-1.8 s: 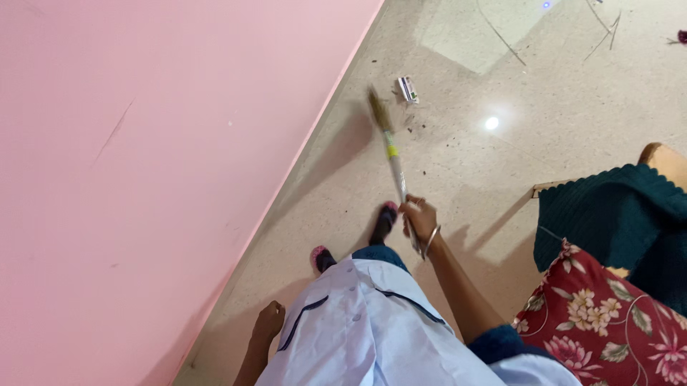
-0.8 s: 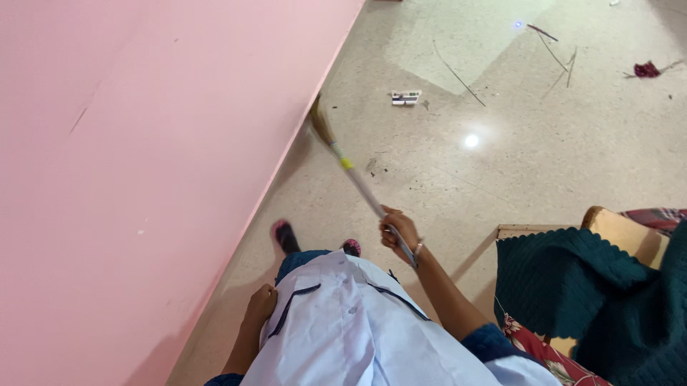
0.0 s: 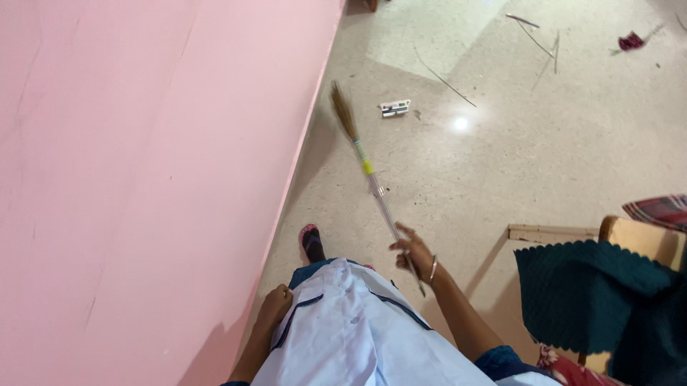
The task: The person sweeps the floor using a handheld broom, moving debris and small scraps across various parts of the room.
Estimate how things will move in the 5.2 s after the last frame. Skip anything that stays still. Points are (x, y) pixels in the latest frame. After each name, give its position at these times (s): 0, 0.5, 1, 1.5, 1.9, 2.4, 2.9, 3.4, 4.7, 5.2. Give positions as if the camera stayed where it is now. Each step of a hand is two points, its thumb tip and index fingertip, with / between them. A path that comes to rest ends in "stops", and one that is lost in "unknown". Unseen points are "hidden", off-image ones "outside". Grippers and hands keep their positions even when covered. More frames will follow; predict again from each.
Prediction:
grass broom with yellow band: (372, 180) (398, 168) (375, 208) (432, 147) (420, 197) (474, 141) (462, 159) (428, 189) (440, 103) (463, 148)
small white printed packet: (395, 108) (396, 98) (456, 45) (475, 34) (492, 18) (474, 8) outside (427, 40) stops
long thin straw: (443, 80) (443, 80) (453, 69) (476, 45) (448, 71) stops
left hand: (291, 288)/(289, 288) (280, 263)/(277, 264) (277, 245)/(273, 247) (318, 220)/(314, 221) (310, 212)/(304, 213) (327, 182)/(322, 184) (328, 104)/(322, 105) (368, 133)/(363, 134) (322, 119)/(318, 120) (348, 113)/(343, 113)
right hand: (399, 243)/(398, 227) (405, 212)/(408, 212) (423, 252)/(413, 250) (439, 191)/(440, 183) (474, 236)/(470, 243) (451, 192)/(464, 180) (419, 214)/(437, 220) (402, 172)/(399, 178) (410, 121)/(408, 129) (422, 153)/(416, 159)

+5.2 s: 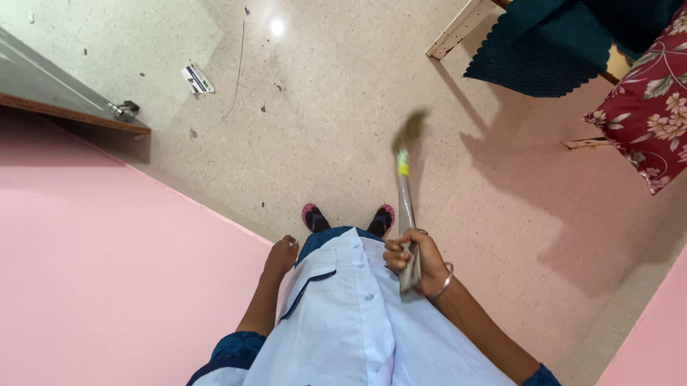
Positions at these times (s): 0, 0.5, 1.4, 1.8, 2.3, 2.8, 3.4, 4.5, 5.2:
grass broom with yellow band: (405, 188) (318, 145) (377, 111) (359, 35) (427, 53) outside outside outside outside
left hand: (297, 241)/(293, 242) (276, 261)/(273, 261) (290, 233)/(286, 236) (314, 195)/(309, 197) (307, 155)/(302, 162) (277, 97)/(274, 104) (271, 82)/(268, 91) (318, 14)/(314, 28) outside
right hand: (401, 237)/(406, 247) (322, 186)/(332, 189) (348, 154)/(352, 155) (399, 96)/(395, 84) (408, 109)/(422, 109) (345, 21)/(344, 17) (401, 0)/(408, 7) outside outside

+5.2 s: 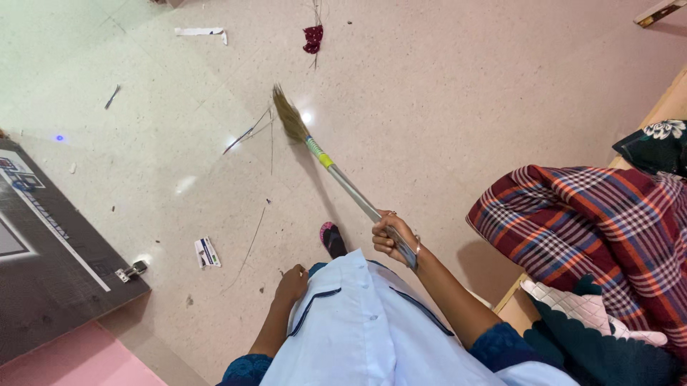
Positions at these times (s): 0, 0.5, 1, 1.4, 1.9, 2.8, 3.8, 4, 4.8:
grass broom with yellow band: (334, 170) (430, 163) (348, 97) (438, 71) (461, 58) outside outside outside outside
red dotted cloth scrap: (312, 40) (312, 40) (312, 40) (312, 40) (312, 40) (312, 40) outside outside outside
left hand: (307, 269)/(304, 271) (297, 257)/(294, 260) (333, 235)/(329, 239) (354, 196)/(349, 201) (364, 169)/(359, 175) (374, 101)/(367, 109) (428, 123)/(426, 134) (420, 109)/(417, 120) (354, 96)/(353, 108)
right hand: (380, 225)/(384, 218) (426, 185)/(434, 195) (389, 125)/(398, 130) (471, 123)/(468, 113) (447, 95)/(454, 99) outside/(539, 1) outside outside outside

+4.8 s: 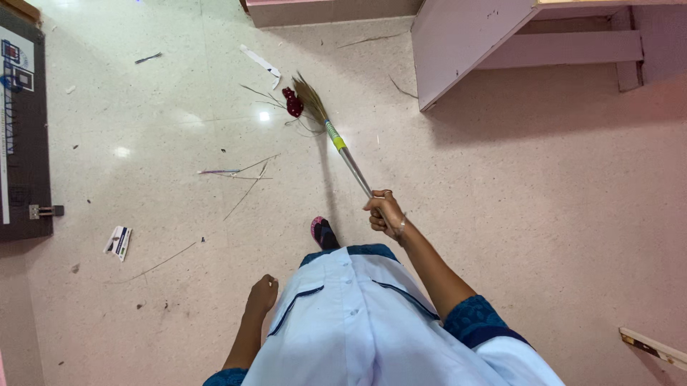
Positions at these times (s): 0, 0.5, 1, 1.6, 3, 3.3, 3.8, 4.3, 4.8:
grass broom with yellow band: (345, 153) (426, 131) (388, 77) (430, 66) (312, 18) (339, 31) (314, 40) (342, 68) (365, 170)
red dotted cloth scrap: (292, 102) (287, 99) (287, 99) (287, 99) (287, 99) (287, 99) (268, 85) (262, 107) (262, 107)
white paper strip: (263, 63) (263, 63) (263, 63) (263, 63) (253, 4) (233, 4) (253, 4) (222, 40) (222, 40)
left hand: (278, 278)/(274, 280) (304, 248)/(300, 251) (345, 229)/(340, 233) (359, 220)/(355, 225) (329, 205)/(326, 210) (344, 209)/(342, 215) (408, 171)/(405, 176) (445, 201)/(443, 205) (477, 233)/(475, 237)
right hand: (368, 210)/(375, 196) (408, 169)/(414, 171) (424, 122)/(429, 116) (420, 110)/(427, 107) (353, 34)/(365, 38) (380, 53)/(388, 62) (342, 31)/(347, 38) (384, 62)/(378, 77) (431, 163)/(403, 155)

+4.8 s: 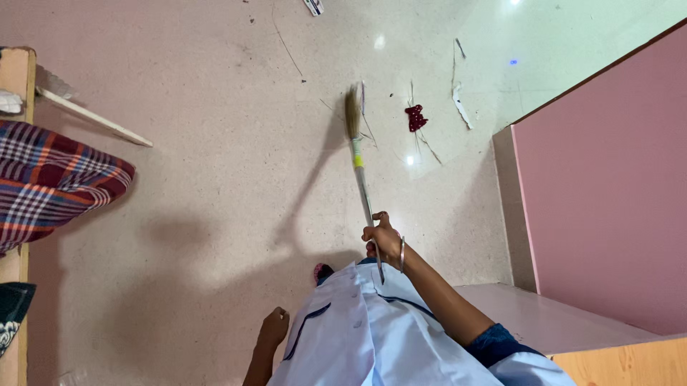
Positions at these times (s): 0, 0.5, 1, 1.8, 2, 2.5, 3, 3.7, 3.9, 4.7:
grass broom with yellow band: (360, 176) (327, 193) (461, 109) (323, 144) (320, 123) (355, 71) (251, 103) (296, 19) (274, 5) outside
red dotted cloth scrap: (415, 118) (415, 118) (435, 106) (481, 106) stops
long thin straw: (287, 47) (287, 47) (287, 47) (287, 47) (287, 47) (287, 47) (287, 47) outside (323, 29) (323, 29)
thin blue and pink stick: (363, 100) (363, 100) (405, 54) (458, 43) stops
left hand: (291, 308)/(287, 309) (299, 306)/(296, 309) (330, 257)/(326, 260) (302, 231)/(300, 237) (282, 224)/(279, 228) (249, 224)/(249, 229) (249, 197)/(249, 203) (247, 170)/(247, 178) (257, 148)/(257, 155) (184, 113)/(186, 122)
right hand: (365, 237)/(373, 217) (367, 202)/(359, 197) (467, 130)/(464, 135) (366, 157)/(358, 156) (366, 141)/(359, 140) (356, 94)/(358, 100) (286, 131)/(287, 129) (319, 43)/(319, 49) (300, 35)/(302, 43) outside

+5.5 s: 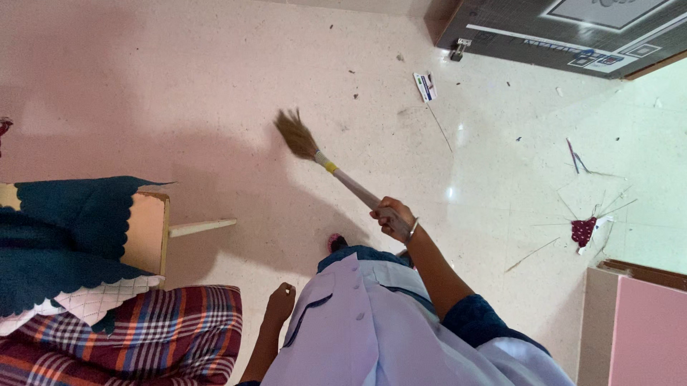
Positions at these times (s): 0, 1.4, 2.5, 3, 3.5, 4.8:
grass broom with yellow band: (341, 176) (456, 138) (350, 65) outside outside outside
left hand: (295, 285)/(292, 288) (313, 214)/(309, 217) (232, 171)/(230, 177) (243, 130)/(241, 136) (242, 83)/(240, 93) outside
right hand: (383, 201)/(382, 206) (524, 165)/(505, 164) (403, 97)/(387, 96) (329, 38)/(337, 42) (320, 16)/(317, 18) (359, 8)/(353, 18)

